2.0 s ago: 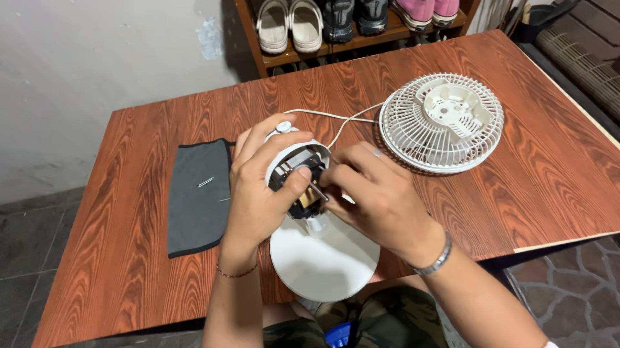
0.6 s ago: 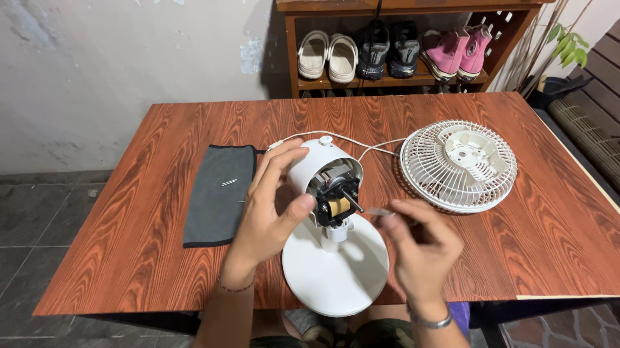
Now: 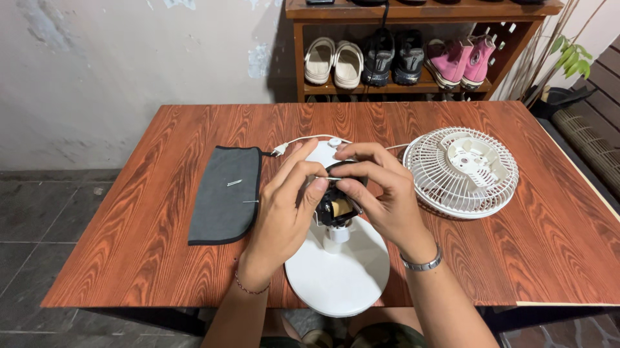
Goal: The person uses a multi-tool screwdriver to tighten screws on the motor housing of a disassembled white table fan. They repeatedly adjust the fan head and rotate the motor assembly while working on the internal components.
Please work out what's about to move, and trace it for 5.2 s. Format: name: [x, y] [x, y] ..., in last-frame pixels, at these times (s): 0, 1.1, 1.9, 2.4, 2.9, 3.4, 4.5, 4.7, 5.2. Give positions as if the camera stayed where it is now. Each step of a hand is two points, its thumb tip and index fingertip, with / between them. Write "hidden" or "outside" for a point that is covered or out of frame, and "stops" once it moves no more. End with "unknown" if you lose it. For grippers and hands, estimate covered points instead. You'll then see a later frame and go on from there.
white table fan body with exposed motor: [335, 208] [333, 208] [329, 204] [326, 205] [321, 203] [323, 200] [318, 198] stops
long silver screw: [330, 179] hidden [239, 216] stops
left hand: [324, 178]/[322, 174] [270, 199]/[250, 169] [323, 223]/[304, 148] [320, 217]/[304, 151] [320, 215]/[305, 150] [320, 211]/[305, 150] [321, 215]/[306, 149] [327, 214]/[308, 151] [343, 215]/[302, 148]
right hand: [340, 184]/[338, 170] [350, 184]/[345, 170] [350, 179]/[343, 165] [347, 202]/[345, 173] [343, 196]/[342, 179] [348, 197]/[345, 181] [348, 200]/[334, 171] stops

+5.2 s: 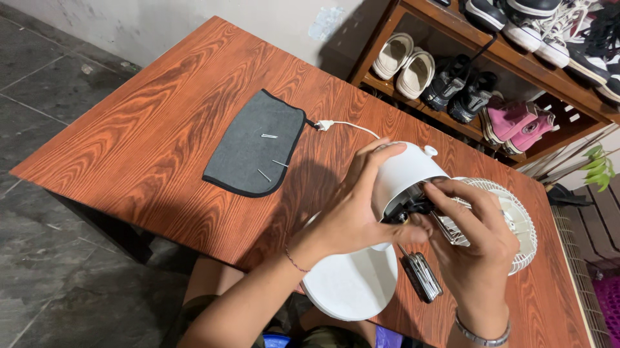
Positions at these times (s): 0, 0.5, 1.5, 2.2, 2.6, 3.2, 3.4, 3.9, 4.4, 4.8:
white table fan body with exposed motor: [395, 205] [405, 212] [417, 218] [432, 226] [417, 223] [404, 205] [395, 195] [389, 190] [385, 191] [385, 194]
left hand: [420, 235]/[397, 148] [416, 220]/[400, 148] [413, 205]/[395, 150] [435, 223]/[413, 162] [419, 222]/[407, 160] [417, 217]/[411, 129] [407, 204]/[386, 122] [401, 198]/[389, 125] [380, 152]/[387, 131] [399, 182]/[393, 130]
right hand: [419, 219]/[431, 188] [433, 224]/[457, 173] [435, 225]/[452, 185] [449, 233]/[459, 190] [451, 235]/[445, 183] [441, 216]/[432, 167] [436, 202]/[418, 147] [404, 206]/[423, 182] [408, 205]/[422, 177] [402, 200]/[418, 172]

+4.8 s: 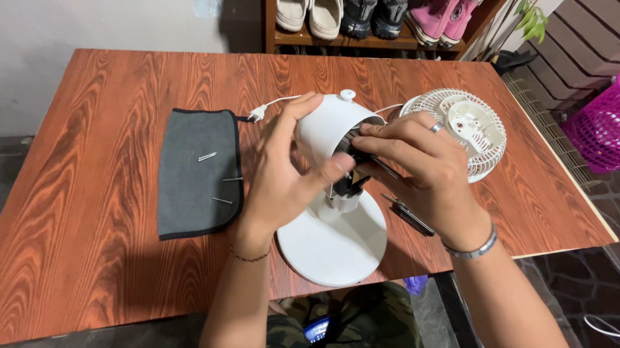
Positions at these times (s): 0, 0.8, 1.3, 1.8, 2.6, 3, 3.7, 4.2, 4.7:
white table fan body with exposed motor: [339, 174] [357, 170] [362, 173] [353, 173] [352, 174] [352, 178] [367, 182] [362, 177] [353, 175]
long silver screw: [232, 179] [232, 179] [232, 179] [232, 179] [293, 181] [347, 183] hidden hidden hidden
left hand: [345, 158]/[317, 101] [365, 164]/[336, 98] [373, 164]/[339, 101] [221, 174]/[213, 160] [282, 180]/[284, 162] [354, 195]/[362, 189] [356, 185]/[366, 175] [366, 189]/[310, 111] [357, 171]/[323, 108]
right hand: [361, 169]/[360, 137] [385, 155]/[355, 98] [381, 165]/[360, 101] [376, 166]/[357, 105] [375, 168]/[356, 103] [374, 171]/[355, 105] [377, 172]/[358, 105] [377, 172]/[358, 105] [368, 169]/[355, 105]

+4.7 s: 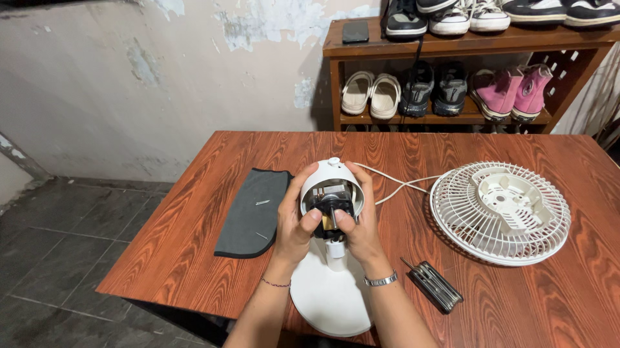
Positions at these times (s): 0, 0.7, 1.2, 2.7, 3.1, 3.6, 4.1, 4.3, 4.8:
black folding multi-tool: [435, 287] [435, 287] [435, 287] [390, 268] [370, 249] [368, 250] [367, 248] [362, 246] [355, 241]
left hand: [319, 210]/[316, 165] [331, 208]/[346, 158] [327, 211]/[362, 166] [337, 203]/[340, 166] stops
right hand: [335, 211]/[348, 165] [342, 216]/[348, 169] [336, 218]/[359, 169] [392, 293]/[396, 242] [373, 280]/[373, 226] [376, 283]/[371, 227] [372, 279]/[370, 226] [367, 278]/[362, 221] [352, 267]/[359, 219]

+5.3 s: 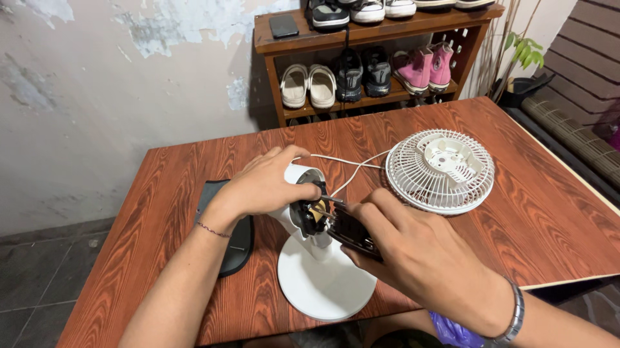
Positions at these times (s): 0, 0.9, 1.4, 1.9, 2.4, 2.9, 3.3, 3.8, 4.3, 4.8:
black folding multi-tool: [356, 234] [351, 216] [352, 231] [342, 226] [361, 212] [356, 212] [350, 226] [347, 224] [350, 219] [340, 228]
right hand: [354, 254]/[356, 211] [350, 234]/[356, 197] [362, 255]/[355, 214] [348, 234]/[354, 217] [357, 240]/[344, 202] [352, 233]/[368, 199] [353, 244]/[356, 213] [357, 246]/[356, 210] [366, 237]/[350, 191] [342, 245]/[350, 209]

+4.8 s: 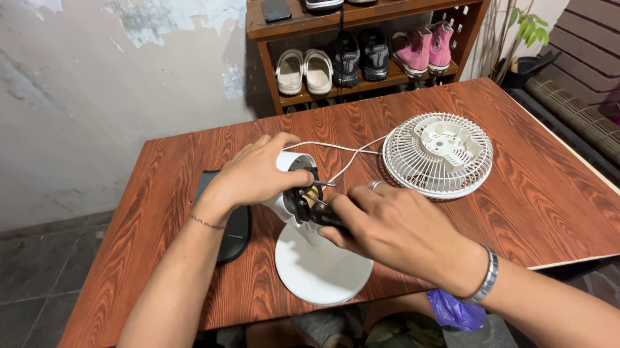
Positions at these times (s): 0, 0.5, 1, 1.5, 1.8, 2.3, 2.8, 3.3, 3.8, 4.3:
black folding multi-tool: [331, 217] [338, 209] [335, 207] [331, 206] [342, 202] [342, 216] [338, 217] [341, 204] [347, 201] [342, 209]
right hand: [333, 233]/[341, 197] [346, 226]/[339, 192] [332, 223]/[336, 178] [328, 219]/[333, 198] [327, 218]/[335, 176] [339, 238]/[337, 201] [335, 232]/[328, 190] [329, 220]/[337, 192] [330, 214]/[344, 186] [334, 224]/[336, 187]

